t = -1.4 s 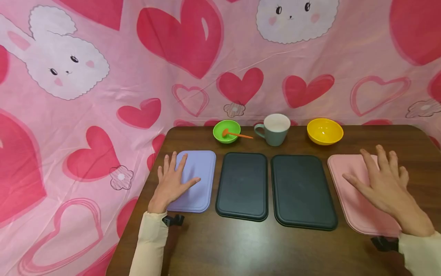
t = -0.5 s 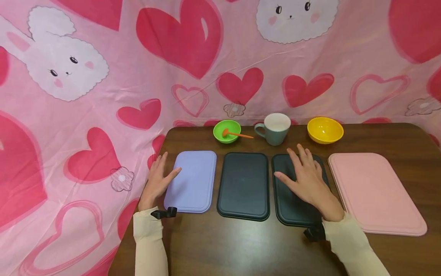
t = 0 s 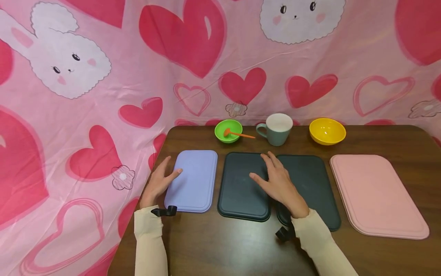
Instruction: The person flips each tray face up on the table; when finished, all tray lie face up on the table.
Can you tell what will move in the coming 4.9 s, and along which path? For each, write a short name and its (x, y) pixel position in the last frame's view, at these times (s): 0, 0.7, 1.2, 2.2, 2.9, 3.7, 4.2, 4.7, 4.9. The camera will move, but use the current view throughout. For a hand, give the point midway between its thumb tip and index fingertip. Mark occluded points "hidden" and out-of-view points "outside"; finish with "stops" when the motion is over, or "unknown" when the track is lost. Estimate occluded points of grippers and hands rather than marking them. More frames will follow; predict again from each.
lavender plastic tray: (192, 180) (192, 180) (192, 180) (193, 180) (191, 180) (190, 172) (192, 167) (191, 164) (190, 162)
left hand: (173, 164) (173, 165) (172, 167) (173, 169) (172, 170) (164, 164) (158, 161) (157, 158) (157, 157)
right hand: (257, 165) (225, 170) (211, 176) (205, 178) (207, 176) (209, 170) (210, 168) (211, 165) (211, 163)

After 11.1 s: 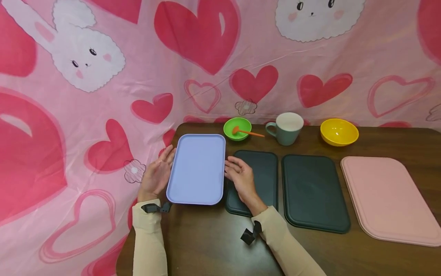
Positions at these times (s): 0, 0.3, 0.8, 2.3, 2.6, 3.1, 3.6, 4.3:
left hand: (166, 152) (166, 150) (167, 153) (174, 157) (169, 155) (166, 151) (195, 150) (223, 160)
right hand: (226, 164) (225, 165) (223, 169) (217, 175) (218, 173) (229, 168) (251, 165) (275, 167)

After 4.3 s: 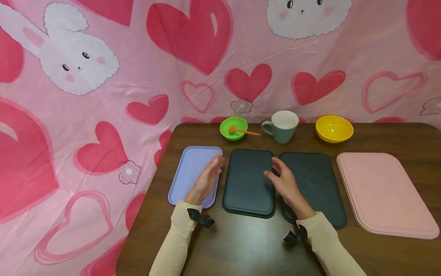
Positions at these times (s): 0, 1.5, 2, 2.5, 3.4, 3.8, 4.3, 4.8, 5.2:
smaller dark green tray: (250, 182) (250, 182) (250, 182) (250, 183) (250, 178) (250, 175) (250, 172) (250, 168) (250, 163)
left hand: (219, 159) (231, 165) (229, 164) (228, 164) (222, 161) (219, 159) (218, 159) (218, 160) (211, 157)
right hand: (271, 165) (268, 174) (269, 172) (271, 170) (275, 167) (276, 165) (278, 163) (279, 161) (280, 159)

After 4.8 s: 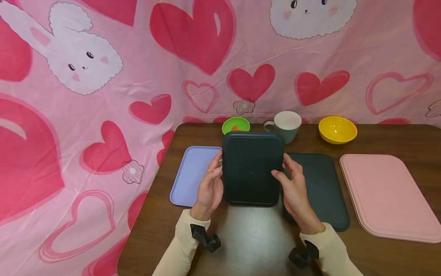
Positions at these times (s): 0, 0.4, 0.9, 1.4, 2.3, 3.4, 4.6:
left hand: (220, 160) (213, 157) (206, 156) (202, 157) (209, 157) (216, 157) (216, 157)
right hand: (282, 162) (283, 160) (290, 158) (283, 165) (285, 164) (283, 161) (281, 162)

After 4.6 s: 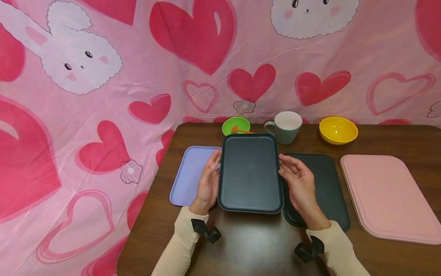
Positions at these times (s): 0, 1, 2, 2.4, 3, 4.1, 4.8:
smaller dark green tray: (251, 172) (250, 179) (251, 183) stops
left hand: (216, 157) (218, 160) (224, 163) (225, 164) (225, 163) (246, 169) (285, 177)
right hand: (281, 163) (281, 171) (278, 175) (277, 177) (276, 175) (309, 170) (331, 175)

